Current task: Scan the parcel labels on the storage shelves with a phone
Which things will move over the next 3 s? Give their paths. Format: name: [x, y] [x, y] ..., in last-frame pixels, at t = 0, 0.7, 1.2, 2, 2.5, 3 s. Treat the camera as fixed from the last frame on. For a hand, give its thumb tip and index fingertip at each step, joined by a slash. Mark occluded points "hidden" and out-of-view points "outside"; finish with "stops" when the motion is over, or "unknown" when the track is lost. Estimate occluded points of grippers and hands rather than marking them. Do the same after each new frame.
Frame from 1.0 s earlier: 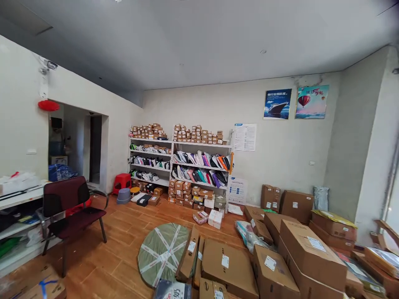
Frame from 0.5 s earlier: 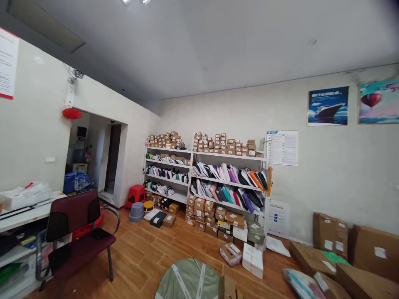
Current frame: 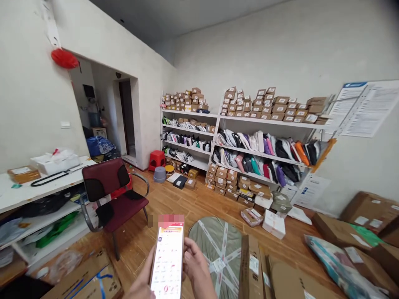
smartphone: [169, 259] [188, 180] [189, 164] [188, 151] stops
left hand: [155, 279]/[160, 236] [182, 182]/[182, 180] [185, 164]/[186, 164] [184, 150]/[186, 151] stops
right hand: [186, 253]/[179, 243] [189, 174]/[189, 173] [190, 161]/[192, 159] [190, 148]/[190, 149] stops

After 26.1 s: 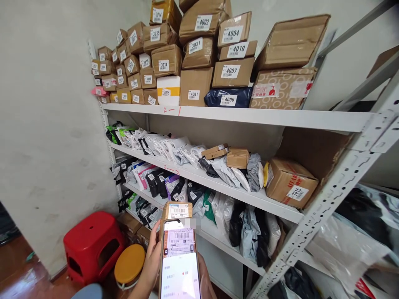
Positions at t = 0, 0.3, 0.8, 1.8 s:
smartphone: hidden hidden [186, 270] [199, 282]
small flat brown cardboard parcel: hidden hidden [177, 218] [170, 228]

